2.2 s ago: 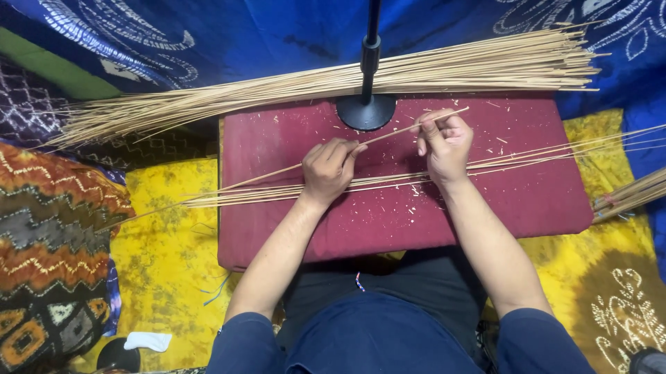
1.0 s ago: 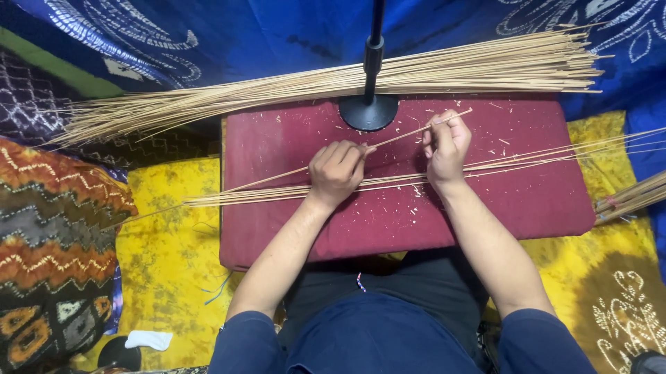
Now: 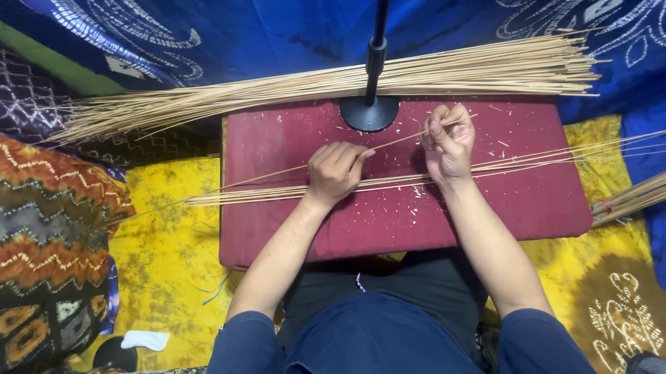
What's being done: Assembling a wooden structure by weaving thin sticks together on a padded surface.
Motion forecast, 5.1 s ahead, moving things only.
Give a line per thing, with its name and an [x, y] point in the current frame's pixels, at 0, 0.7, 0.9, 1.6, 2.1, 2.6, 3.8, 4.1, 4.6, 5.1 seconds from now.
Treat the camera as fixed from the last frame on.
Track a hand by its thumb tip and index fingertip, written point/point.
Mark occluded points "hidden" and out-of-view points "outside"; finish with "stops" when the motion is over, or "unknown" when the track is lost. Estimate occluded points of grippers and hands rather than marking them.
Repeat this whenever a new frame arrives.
thin wooden stick: [289, 170] [289, 171] [289, 172] [288, 173] [287, 173] [297, 168] [349, 152] [363, 151] [372, 150] [376, 150]
right hand: [432, 121]/[448, 126] [440, 134]/[454, 135] [439, 129]/[452, 132] [436, 121]/[448, 126] [433, 116]/[444, 120] [459, 107]/[463, 114] [491, 100]/[486, 107] [408, 133]/[415, 134] [390, 150]/[389, 147] [393, 146]/[393, 146]

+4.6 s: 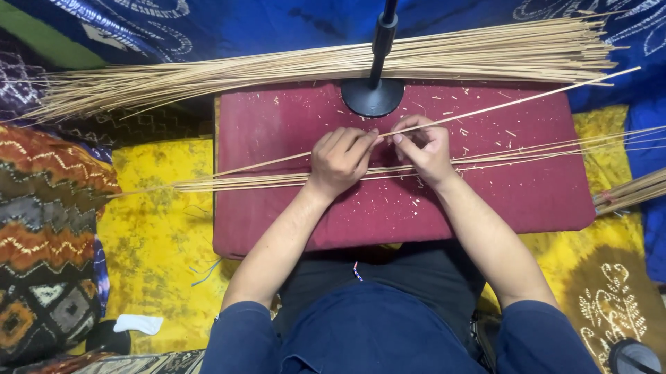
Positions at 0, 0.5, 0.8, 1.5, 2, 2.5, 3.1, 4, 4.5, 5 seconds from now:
right hand: [395, 137]/[394, 134] [398, 134]/[398, 133] [401, 134]/[400, 132] [398, 135]/[400, 136] [397, 138]/[404, 137] [395, 142]/[407, 140] [392, 141]/[403, 144] [392, 140]/[397, 137] stops

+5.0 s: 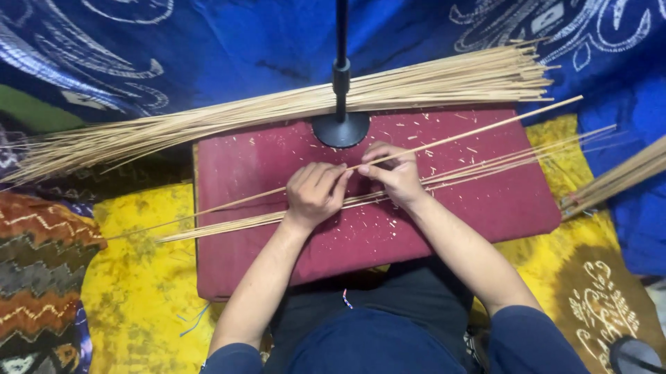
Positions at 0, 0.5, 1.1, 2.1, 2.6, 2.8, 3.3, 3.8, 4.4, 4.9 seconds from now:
left hand: [346, 169]/[344, 169] [344, 166]/[344, 169] [343, 162]/[342, 161] [332, 177]/[342, 174] [340, 170]/[342, 167] [341, 170]/[342, 167] [335, 171]/[343, 166] [335, 167]/[345, 162] [329, 160]/[334, 155] [338, 163]/[340, 162]
right hand: [358, 170]/[363, 161] [358, 168]/[365, 158] [382, 150]/[384, 150] [362, 169]/[367, 166] [368, 160]/[372, 158] [368, 161]/[373, 159] [369, 159]/[374, 159] [371, 157]/[376, 157] stops

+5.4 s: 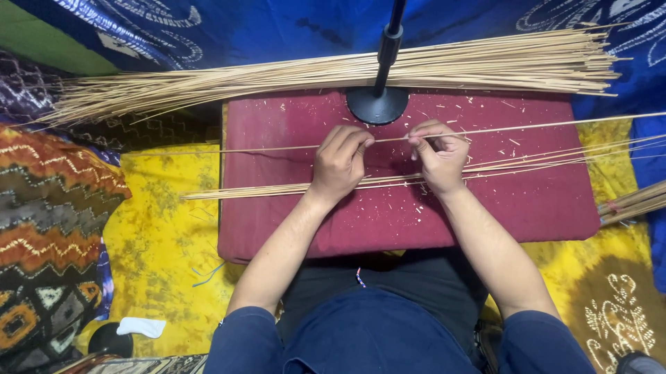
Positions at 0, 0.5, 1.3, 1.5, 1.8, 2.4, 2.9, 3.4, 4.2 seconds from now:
left hand: [370, 137]/[371, 140] [371, 139]/[369, 144] [364, 131]/[366, 133] [360, 131]/[370, 126] [373, 141]/[377, 138] [374, 141]/[374, 139] [369, 139]/[375, 141] stops

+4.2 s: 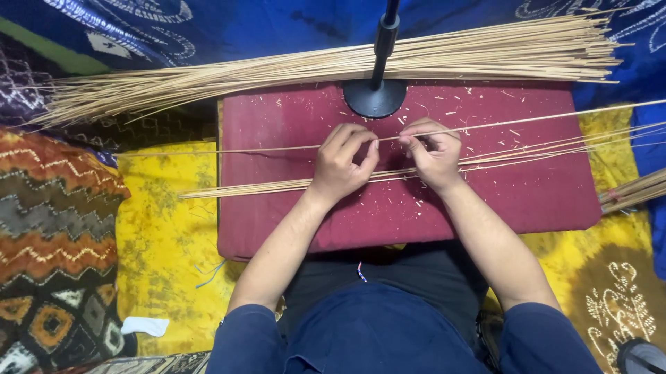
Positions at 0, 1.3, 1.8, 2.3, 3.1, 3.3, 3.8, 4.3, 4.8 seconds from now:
right hand: [399, 134]/[401, 135] [399, 135]/[400, 137] [396, 136]/[397, 138] [418, 126]/[416, 129] [390, 144]/[392, 144] [390, 144]/[392, 145] [396, 138]/[398, 140] [396, 139]/[398, 140] [391, 144]/[394, 145]

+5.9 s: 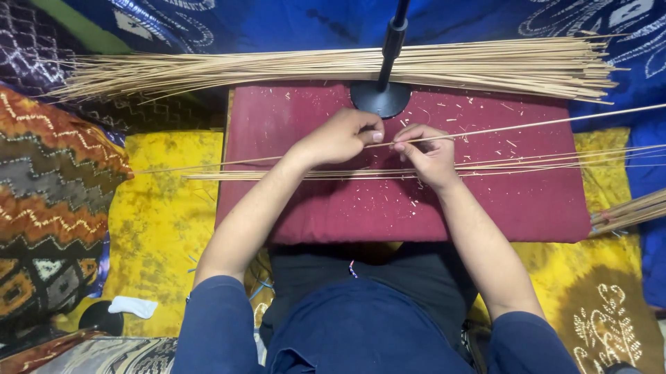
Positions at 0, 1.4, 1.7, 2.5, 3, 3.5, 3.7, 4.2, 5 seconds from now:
left hand: [378, 136]/[376, 141] [374, 140]/[366, 140] [374, 140]/[367, 139] [376, 145]/[372, 145] [371, 141]/[372, 142] [375, 140]/[377, 139] [377, 143]/[377, 145] [371, 140]/[376, 141] [350, 136]/[350, 139]
right hand: [393, 144]/[397, 142] [403, 133]/[406, 134] [402, 134]/[406, 135] [400, 135]/[404, 137] [401, 135]/[405, 137] [406, 132]/[410, 133] stops

